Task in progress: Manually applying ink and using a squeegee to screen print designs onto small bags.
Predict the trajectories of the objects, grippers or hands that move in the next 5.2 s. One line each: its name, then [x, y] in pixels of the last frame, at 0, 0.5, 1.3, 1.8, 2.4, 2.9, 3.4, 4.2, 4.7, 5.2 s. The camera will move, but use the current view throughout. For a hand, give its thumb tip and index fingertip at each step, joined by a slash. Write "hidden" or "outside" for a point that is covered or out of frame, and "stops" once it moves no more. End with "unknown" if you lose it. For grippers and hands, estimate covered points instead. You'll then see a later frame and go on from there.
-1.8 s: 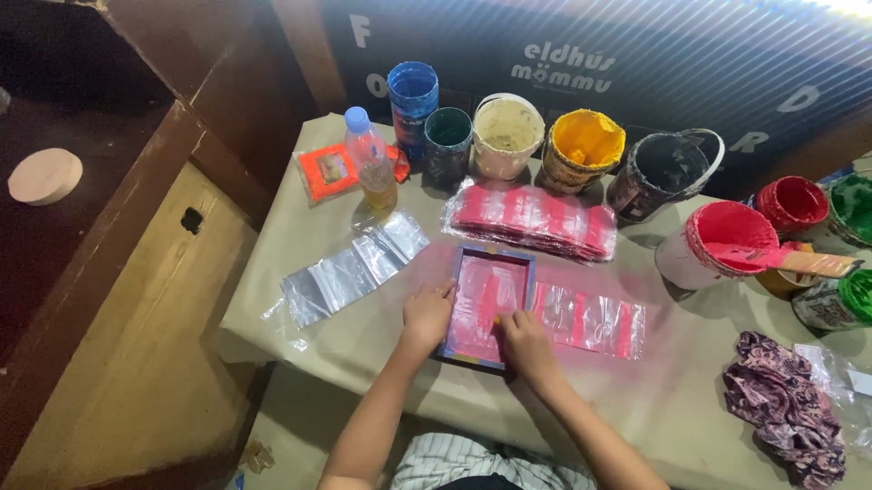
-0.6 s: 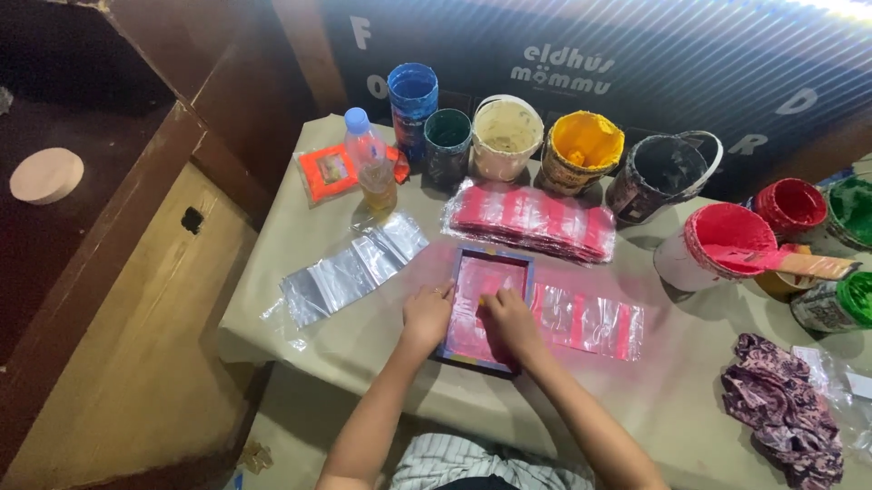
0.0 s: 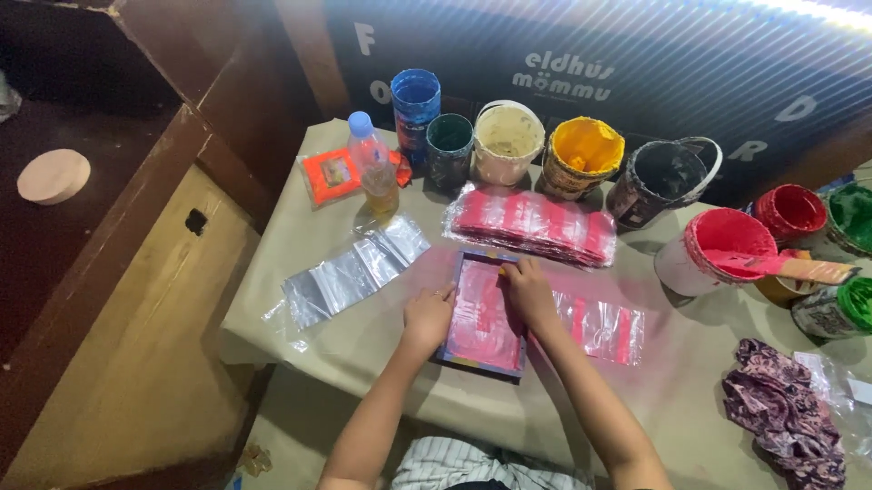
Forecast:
small yellow-orange squeegee: [503, 274] [496, 328] [487, 327] [484, 283] [495, 278] [477, 325] [480, 277] [471, 276] [499, 304] [487, 323]
right hand: [501, 275]/[503, 270] [500, 332]/[494, 326] [486, 334]/[485, 324] [481, 287]/[483, 285] [495, 283]/[497, 278] [478, 335]/[476, 322] [475, 287]/[477, 281] [469, 287]/[468, 278] [499, 309]/[502, 304] [487, 331]/[484, 322]

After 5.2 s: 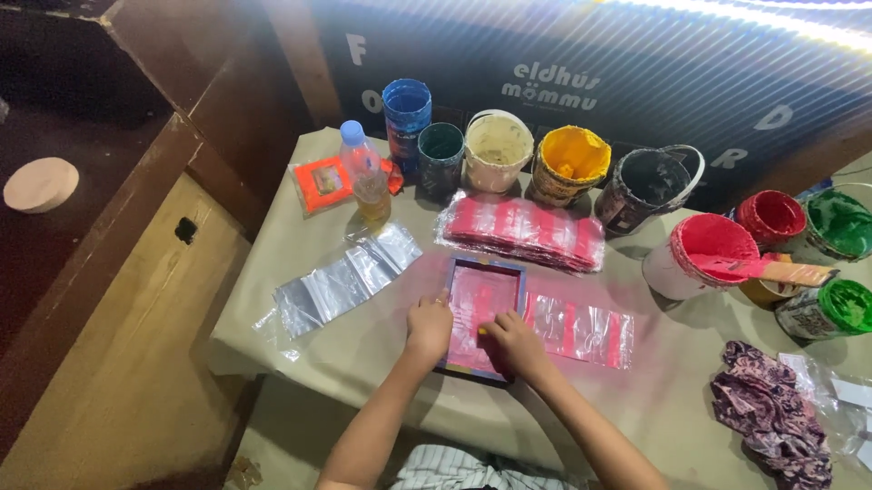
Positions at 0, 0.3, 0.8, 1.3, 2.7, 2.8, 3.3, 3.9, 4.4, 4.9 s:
small yellow-orange squeegee: [482, 331] [487, 311] [471, 334] [489, 284] [491, 283] [492, 277] [484, 330] [498, 306] [495, 336] [482, 302]
right hand: [482, 339]/[480, 330] [489, 316]/[486, 310] [475, 342]/[468, 332] [488, 290]/[489, 284] [493, 283]/[494, 279] [491, 280]/[492, 275] [484, 338]/[482, 326] [503, 311]/[497, 304] [500, 342]/[496, 335] [478, 312]/[480, 304]

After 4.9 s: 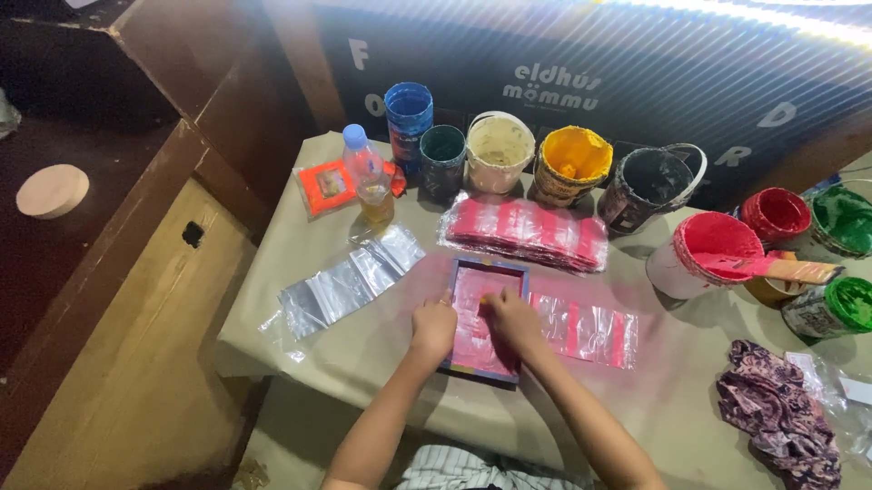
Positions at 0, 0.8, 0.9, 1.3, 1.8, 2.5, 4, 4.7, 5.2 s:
small yellow-orange squeegee: [485, 301] [473, 313] [478, 330] [495, 283] [496, 327] [497, 320] [494, 313] [475, 326] [467, 310]
left hand: [442, 318]/[446, 314] [442, 318]/[446, 311] [442, 316]/[447, 308] [442, 320]/[446, 313] [442, 318]/[446, 314] [442, 317]/[447, 313] [444, 315]/[448, 307] stops
right hand: [482, 311]/[483, 303] [474, 324]/[472, 312] [482, 341]/[476, 327] [496, 290]/[493, 283] [496, 334]/[496, 326] [505, 327]/[499, 319] [494, 322]/[495, 315] [474, 336]/[474, 325] [466, 322]/[466, 310]

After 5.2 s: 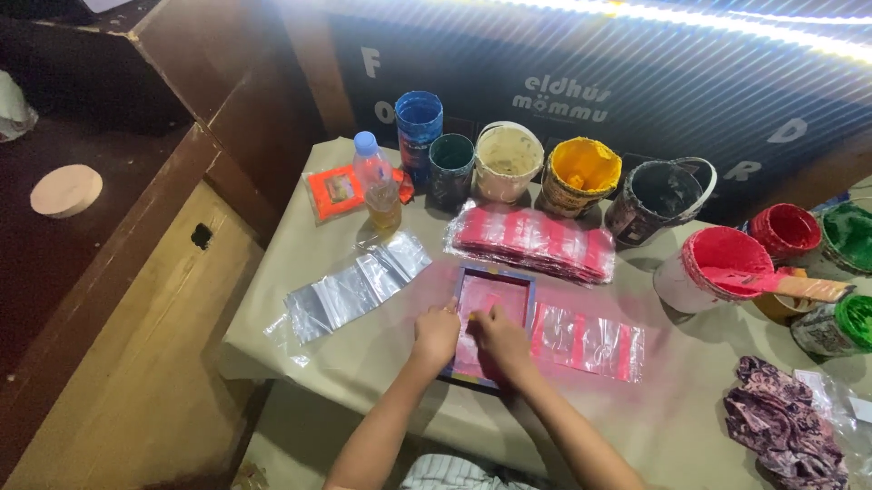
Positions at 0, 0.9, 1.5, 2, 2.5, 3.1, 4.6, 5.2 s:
small yellow-orange squeegee: [471, 318] [474, 331] [465, 338] [482, 292] [498, 301] [489, 332] [500, 306] [486, 335]
right hand: [471, 331]/[470, 319] [472, 340]/[476, 331] [466, 347]/[465, 335] [477, 299]/[480, 297] [494, 312]/[496, 307] [488, 343]/[490, 332] [501, 313]/[502, 307] [484, 348]/[486, 337]

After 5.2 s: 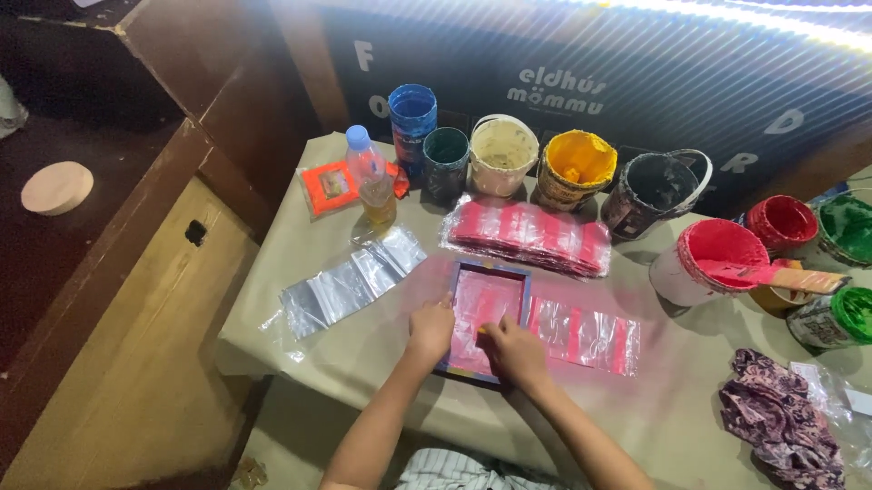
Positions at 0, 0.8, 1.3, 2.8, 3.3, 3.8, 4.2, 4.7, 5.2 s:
small yellow-orange squeegee: [482, 329] [481, 319] [480, 312] [469, 324] [494, 283] [492, 293] [474, 328] [499, 283] [492, 318]
right hand: [480, 342]/[483, 331] [479, 328]/[480, 321] [476, 324]/[478, 314] [464, 336]/[467, 325] [490, 293]/[492, 287] [493, 300]/[493, 297] [472, 337]/[472, 328] [494, 286]/[500, 283] [489, 324]/[494, 317]

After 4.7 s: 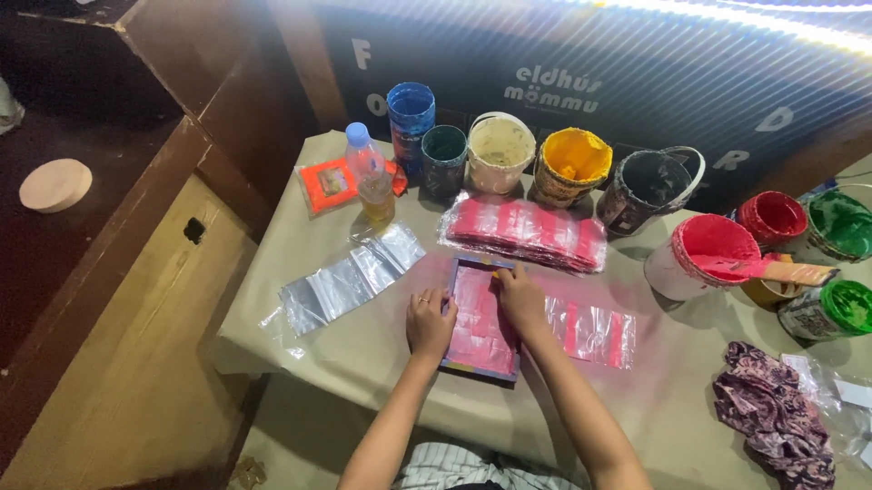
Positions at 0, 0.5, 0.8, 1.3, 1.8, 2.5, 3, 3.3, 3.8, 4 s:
small yellow-orange squeegee: [496, 276] [490, 312] [488, 281] [497, 295] [477, 332] [467, 329] [493, 289] [488, 323] [485, 263] [485, 261]
right hand: [491, 280]/[497, 277] [486, 317]/[491, 311] [485, 290]/[490, 285] [497, 300]/[501, 296] [478, 346]/[478, 331] [469, 340]/[466, 328] [491, 296]/[492, 291] [490, 336]/[487, 324] [487, 274]/[488, 260] [489, 269]/[488, 257]

